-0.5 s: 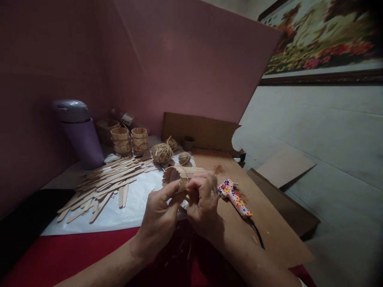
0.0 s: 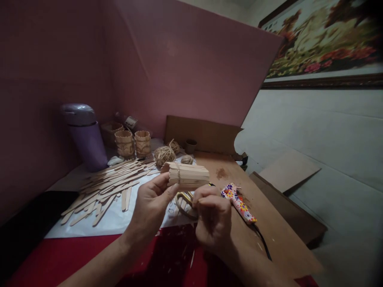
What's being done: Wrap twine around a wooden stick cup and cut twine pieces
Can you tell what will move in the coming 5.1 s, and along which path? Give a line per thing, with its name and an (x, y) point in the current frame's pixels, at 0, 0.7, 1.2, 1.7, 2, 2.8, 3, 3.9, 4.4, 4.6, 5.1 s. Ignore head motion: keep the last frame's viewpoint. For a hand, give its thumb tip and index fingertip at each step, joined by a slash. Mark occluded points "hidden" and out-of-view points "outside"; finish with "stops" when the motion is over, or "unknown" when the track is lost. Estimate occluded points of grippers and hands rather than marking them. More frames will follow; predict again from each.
wooden stick cup: (187, 176) (189, 191) (193, 194) (190, 195) (193, 205) (195, 206) (195, 206) (191, 208) (194, 204) (182, 196) (182, 202)
left hand: (185, 185)/(187, 174) (173, 174)/(179, 175) (176, 180)/(180, 181) (175, 180)/(178, 181) (180, 188)/(181, 195) (185, 197)/(186, 183) (185, 199)/(187, 183) (183, 190)/(183, 174) (188, 194)/(179, 168) (188, 191)/(173, 164) (186, 189)/(177, 165)
right hand: (202, 205)/(200, 205) (223, 171)/(221, 168) (214, 173)/(214, 172) (214, 166)/(213, 170) (209, 167)/(208, 164) (191, 211)/(182, 181) (194, 207)/(182, 180) (198, 201)/(181, 190) (200, 194)/(183, 188) (199, 202)/(181, 183) (191, 210)/(178, 182)

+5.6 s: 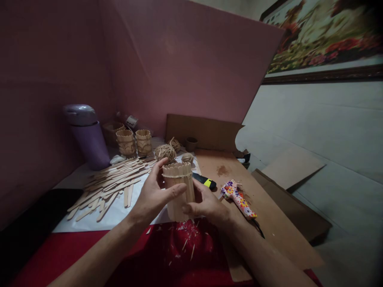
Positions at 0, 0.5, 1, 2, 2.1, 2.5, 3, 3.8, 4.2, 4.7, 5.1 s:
left hand: (185, 183)/(169, 159) (185, 184)/(162, 155) (187, 186)/(167, 156) (181, 185)/(174, 156) (180, 184)/(174, 156) (178, 182)/(173, 158) (179, 183)/(174, 158) (179, 178)/(167, 156) (180, 181)/(174, 160) stops
right hand: (184, 213)/(175, 180) (187, 214)/(176, 174) (185, 220)/(175, 177) (192, 210)/(175, 182) (192, 208)/(176, 182) (196, 205)/(176, 183) (196, 208)/(173, 183) (190, 203)/(173, 185) (188, 204)/(173, 182) stops

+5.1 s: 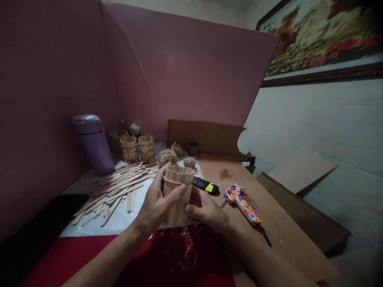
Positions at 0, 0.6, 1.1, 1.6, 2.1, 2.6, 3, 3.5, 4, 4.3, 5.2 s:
wooden stick cup: (177, 195) (175, 188) (166, 179) (164, 180) (160, 177) (141, 164) (148, 168) (151, 167) (130, 152) (125, 151) (122, 153)
large ball of twine: (166, 157) (166, 157) (166, 157) (166, 157) (166, 157) (166, 157) (166, 157) (166, 157) (166, 160) (176, 156) (182, 159)
left hand: (183, 184)/(174, 163) (188, 186)/(176, 173) (172, 180)/(162, 161) (169, 181)/(158, 157) (167, 184)/(159, 161) (145, 164)/(134, 153) (148, 168)/(147, 159) (159, 164)/(147, 158) (142, 151)/(119, 145) (139, 152)/(113, 144) (134, 152)/(109, 146)
right hand: (186, 210)/(174, 188) (178, 204)/(182, 195) (188, 191)/(194, 195) (190, 188)/(195, 193) (195, 183)/(196, 191) (194, 183)/(195, 190) (193, 185)/(195, 193) (193, 186)/(192, 192) (171, 168)/(168, 159) (159, 165)/(156, 154) (155, 171)/(157, 170)

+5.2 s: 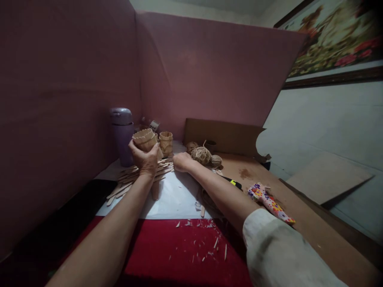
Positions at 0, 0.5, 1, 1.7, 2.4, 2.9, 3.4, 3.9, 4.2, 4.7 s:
wooden stick cup: (147, 143) (151, 144) (175, 148) (183, 143) (182, 144) (181, 145) (184, 146) (183, 146) stops
left hand: (158, 144)/(136, 137) (161, 146)/(142, 138) (180, 149)/(168, 139) (185, 147)/(178, 138) (185, 154)/(177, 142) (182, 156)/(174, 145) (183, 139)/(184, 139) (181, 142)/(181, 145) (181, 140)/(180, 143) (179, 140)/(178, 144)
right hand: (174, 165)/(175, 165) (183, 168)/(179, 169) (197, 180)/(190, 178) (202, 197)/(193, 191) (200, 199)/(191, 195) (198, 201)/(191, 199) stops

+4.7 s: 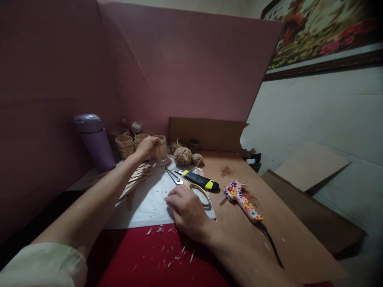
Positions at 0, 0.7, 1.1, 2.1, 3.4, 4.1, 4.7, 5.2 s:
strand of twine: hidden hidden hidden hidden hidden (189, 183) (161, 182) (166, 154)
left hand: (160, 143)/(159, 147) (162, 143)/(163, 143) (159, 143)/(164, 142) (161, 141)/(165, 139) (195, 157)/(193, 162) (191, 190)/(184, 203) (129, 191)/(129, 204) (149, 157)/(149, 161)
right hand: (170, 206)/(165, 206) (171, 206)/(165, 206) (170, 206)/(165, 206) (171, 207)/(165, 205) (172, 200)/(169, 199) (193, 177)/(187, 175) (192, 177)/(186, 177) (191, 173)/(190, 170)

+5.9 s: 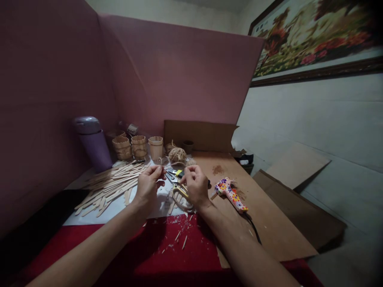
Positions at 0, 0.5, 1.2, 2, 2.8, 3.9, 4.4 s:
strand of twine: (174, 163) (175, 175) (172, 174) (164, 158) (156, 136) (151, 136) (154, 143)
left hand: (167, 167)/(165, 170) (182, 179)/(179, 185) (163, 166)/(168, 173) (150, 160)/(152, 161) (139, 139)/(140, 140) (140, 139)/(145, 144) (145, 148)/(146, 151)
right hand: (186, 168)/(185, 172) (177, 173)/(177, 176) (177, 177)/(176, 181) (185, 163)/(181, 164) (170, 135)/(170, 136) (163, 136)/(161, 136) unknown

